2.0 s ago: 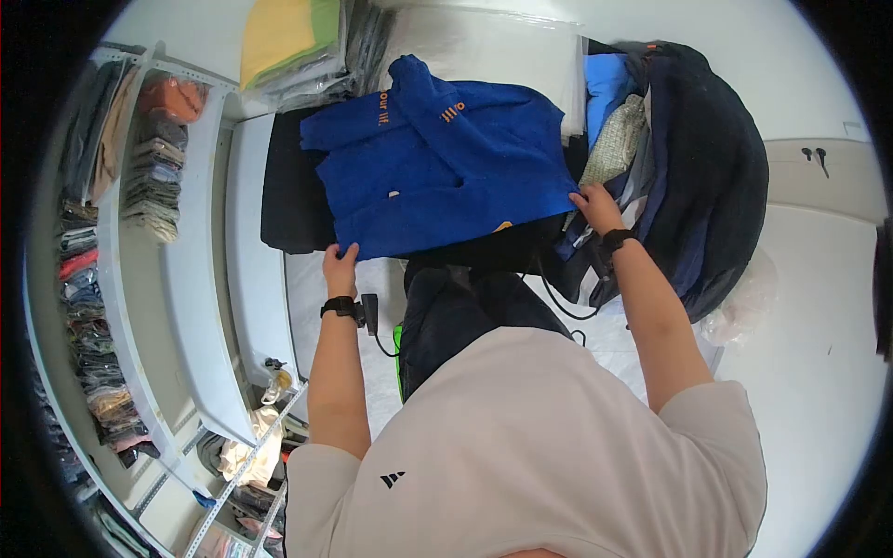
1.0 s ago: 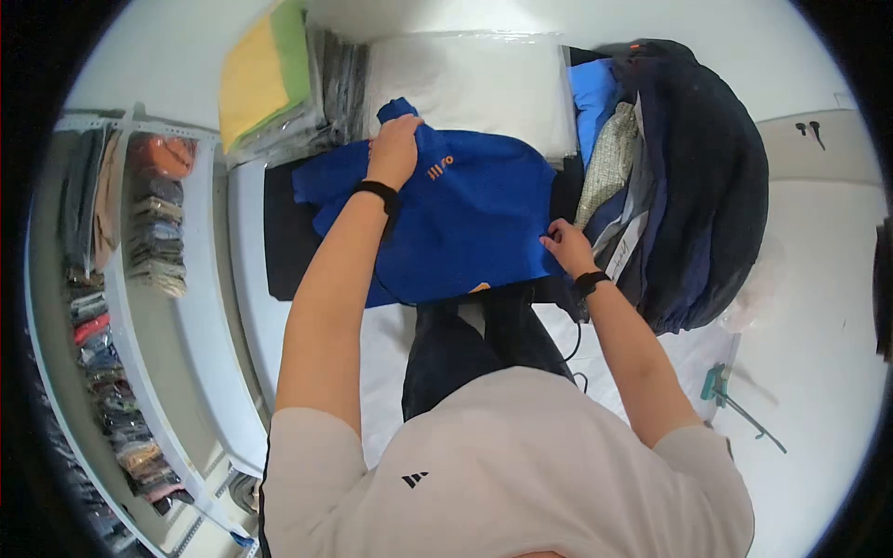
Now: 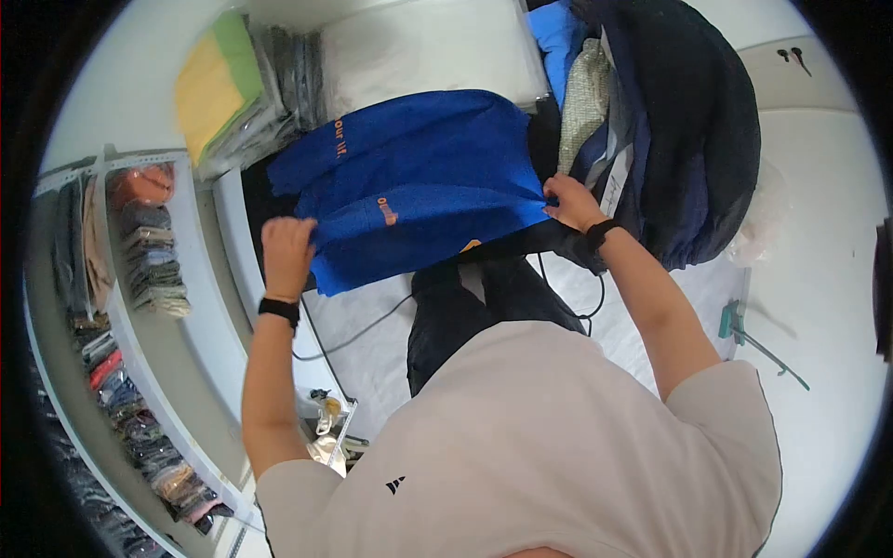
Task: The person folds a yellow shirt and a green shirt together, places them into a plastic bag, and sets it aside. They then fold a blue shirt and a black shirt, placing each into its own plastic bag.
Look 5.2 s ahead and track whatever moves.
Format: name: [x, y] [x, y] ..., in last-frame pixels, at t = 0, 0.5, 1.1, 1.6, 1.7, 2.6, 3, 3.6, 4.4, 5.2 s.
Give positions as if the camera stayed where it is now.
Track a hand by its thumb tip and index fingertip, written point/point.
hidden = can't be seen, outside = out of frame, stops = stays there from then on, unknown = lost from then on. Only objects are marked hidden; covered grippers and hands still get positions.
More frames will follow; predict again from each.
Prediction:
blue sweatshirt with orange lettering: [419, 188] [399, 195] [394, 189] [387, 190] [380, 192] [403, 178] [402, 175] [393, 171] [423, 201] [426, 191]
left hand: [310, 241]/[314, 223] [299, 260]/[302, 249] [291, 276]/[291, 259] [284, 182]/[264, 164] [291, 181]/[283, 166] [301, 194]/[294, 191] [290, 188]/[285, 184] [291, 190]/[293, 180] [399, 206]/[417, 179] [341, 314]/[326, 297]
right hand: [547, 210]/[549, 195] [547, 210]/[548, 195] [547, 210]/[546, 191] [397, 183]/[399, 169] [376, 189]/[366, 162] [474, 81]/[479, 66] [493, 75]/[498, 72] [426, 55]/[421, 47] [461, 187]/[476, 194] [530, 131]/[514, 112]

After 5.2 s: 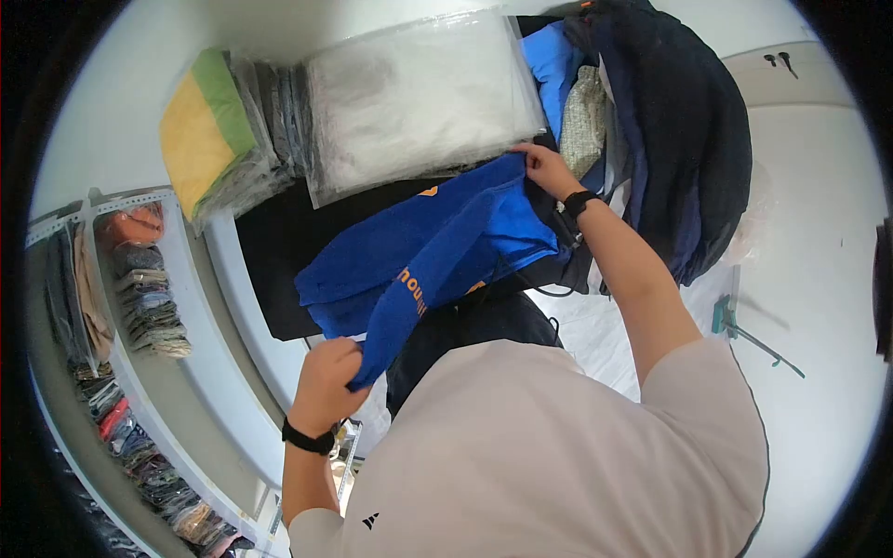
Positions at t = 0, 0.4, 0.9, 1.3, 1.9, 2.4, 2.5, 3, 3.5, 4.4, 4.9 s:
blue sweatshirt with orange lettering: [435, 248] [425, 253] [406, 256] [410, 257] [408, 258] [400, 263] [398, 263] [400, 259] [451, 244] [448, 244] [486, 238]
left hand: [368, 380]/[354, 369] [372, 399]/[358, 387] [293, 290]/[283, 282] [312, 287]/[297, 298] [321, 291]/[311, 292] [321, 296]/[315, 283] [317, 300]/[307, 285] [314, 297]/[315, 292] [390, 275]/[360, 252] [387, 270]/[383, 258] [494, 257]/[484, 242]
right hand: [528, 170]/[512, 151] [521, 171]/[512, 164] [509, 166]/[512, 165] [510, 166]/[512, 160] [428, 267]/[409, 240] [429, 268]/[410, 241] [427, 268]/[409, 241] [400, 284]/[386, 255] [415, 261]/[403, 249] [436, 274]/[435, 243] [485, 259]/[468, 251]

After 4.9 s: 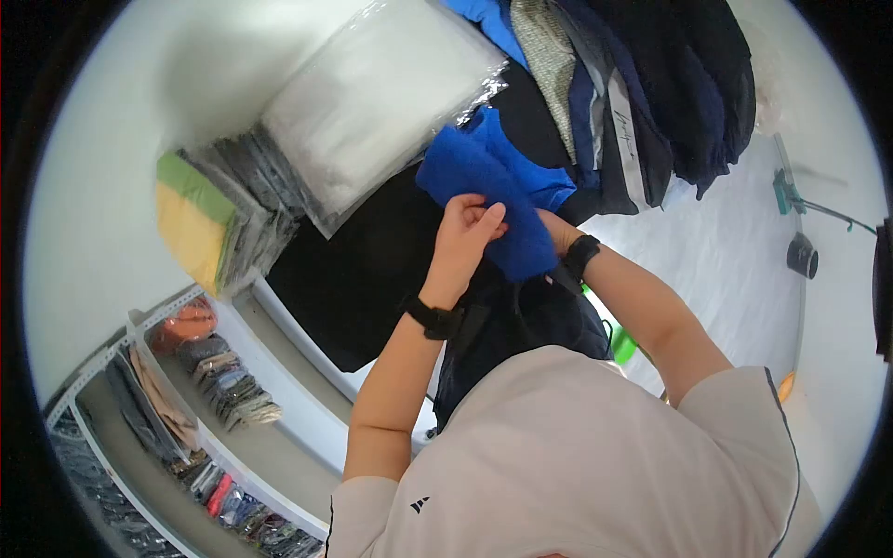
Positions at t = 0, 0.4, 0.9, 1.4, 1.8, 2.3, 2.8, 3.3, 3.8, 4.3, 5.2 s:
blue sweatshirt with orange lettering: [491, 193] [515, 169] [517, 189] [508, 173] [516, 177] [505, 172] [496, 176] [499, 173] [467, 208] [461, 209] [597, 211]
left hand: [499, 208]/[487, 197] [532, 216]/[533, 176] [483, 146]/[465, 128] [471, 135]/[459, 133] [482, 146]/[466, 137] [504, 169]/[506, 139] [437, 179]/[422, 165] [502, 194]/[487, 179] [459, 267]/[488, 239] [460, 257]/[472, 242] [356, 216]/[359, 217]
right hand: [504, 216]/[487, 215] [522, 195]/[502, 198] [518, 208]/[498, 205] [572, 162]/[535, 184] [548, 197]/[546, 191] [524, 191]/[522, 157] [523, 204]/[511, 161] [534, 211]/[516, 171] [504, 158]/[499, 195] [491, 211]/[481, 191] [612, 242]/[620, 205]

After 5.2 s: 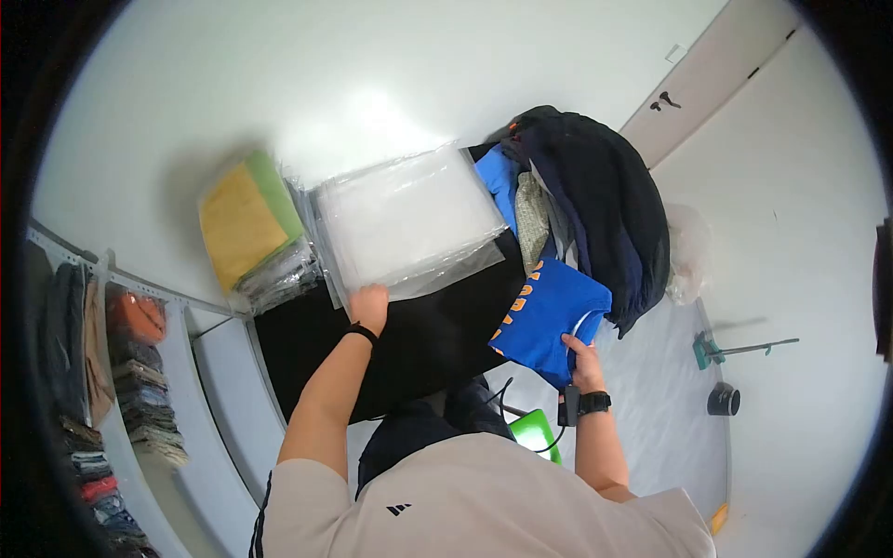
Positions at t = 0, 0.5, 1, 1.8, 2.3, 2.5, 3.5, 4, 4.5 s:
blue sweatshirt with orange lettering: [553, 321] [562, 329] [566, 326] [555, 334] [494, 363] [484, 363] [463, 320] [455, 313] [454, 311]
clear plastic bag: [416, 234] [414, 227] [436, 284] [424, 308] [436, 299] [439, 295] [431, 295] [434, 289] [433, 281]
left hand: [376, 295]/[377, 298] [377, 292]/[370, 292] [475, 313]/[459, 324] [418, 368]/[423, 346] [421, 339]/[434, 316] [425, 334]/[437, 309] [440, 390]/[447, 381] [466, 411]/[469, 403] [456, 361]/[452, 347]
right hand: [562, 338]/[567, 319] [572, 348]/[574, 333] [578, 343]/[580, 328] [569, 351]/[568, 338] [518, 370]/[508, 358] [505, 368]/[494, 358] [470, 339]/[467, 334] [465, 329]/[460, 328] [458, 330]/[452, 327]

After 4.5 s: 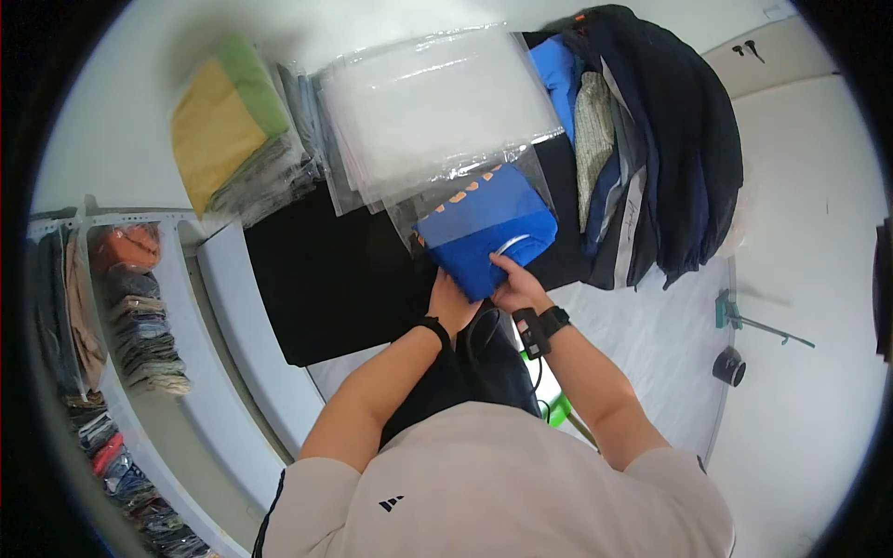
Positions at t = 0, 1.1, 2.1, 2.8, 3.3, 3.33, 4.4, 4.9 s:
blue sweatshirt with orange lettering: [487, 229] [409, 126] [406, 120] [417, 124] [443, 197] [443, 198] [441, 204] [440, 214]
clear plastic bag: [463, 188] [429, 158] [431, 170] [436, 180] [452, 248] [452, 249] [447, 243] [449, 214]
left hand: [482, 292]/[479, 272] [471, 303]/[470, 272] [354, 179]/[356, 188] [378, 160]/[372, 167] [374, 269]/[370, 260] [370, 275]/[365, 262] [367, 249]/[375, 262] [368, 232]/[373, 255]
right hand: [490, 255]/[481, 248] [404, 167]/[403, 160] [472, 114]/[504, 113] [476, 137]/[483, 143] [538, 256]/[534, 252] [543, 259]/[538, 255] [530, 233]/[526, 243] [496, 242]/[496, 233]

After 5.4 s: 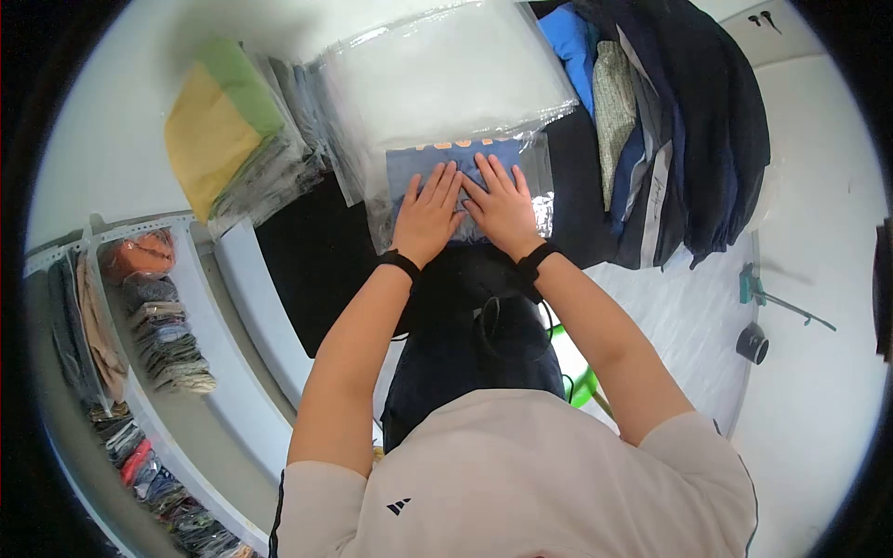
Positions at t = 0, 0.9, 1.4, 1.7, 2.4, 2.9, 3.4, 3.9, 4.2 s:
blue sweatshirt with orange lettering: [459, 188] [459, 186] [457, 181] [456, 179] [456, 185] [471, 243] [459, 248] [445, 231] [445, 239]
clear plastic bag: [462, 188] [461, 186] [460, 181] [459, 179] [462, 186] [465, 234] [459, 241] [449, 231] [448, 239]
left hand: [457, 211]/[453, 174] [462, 205]/[457, 165] [464, 189]/[462, 151] [465, 188]/[463, 150] [416, 247]/[417, 211] [407, 257]/[402, 247] [394, 285]/[386, 253] [377, 247]/[376, 247] [384, 255]/[376, 253]
right hand: [468, 204]/[464, 175] [469, 197]/[464, 168] [473, 180]/[467, 154] [473, 180]/[469, 152] [502, 239]/[496, 208] [543, 245]/[537, 221] [536, 241]/[534, 214] [526, 205]/[524, 211] [517, 230]/[521, 238]

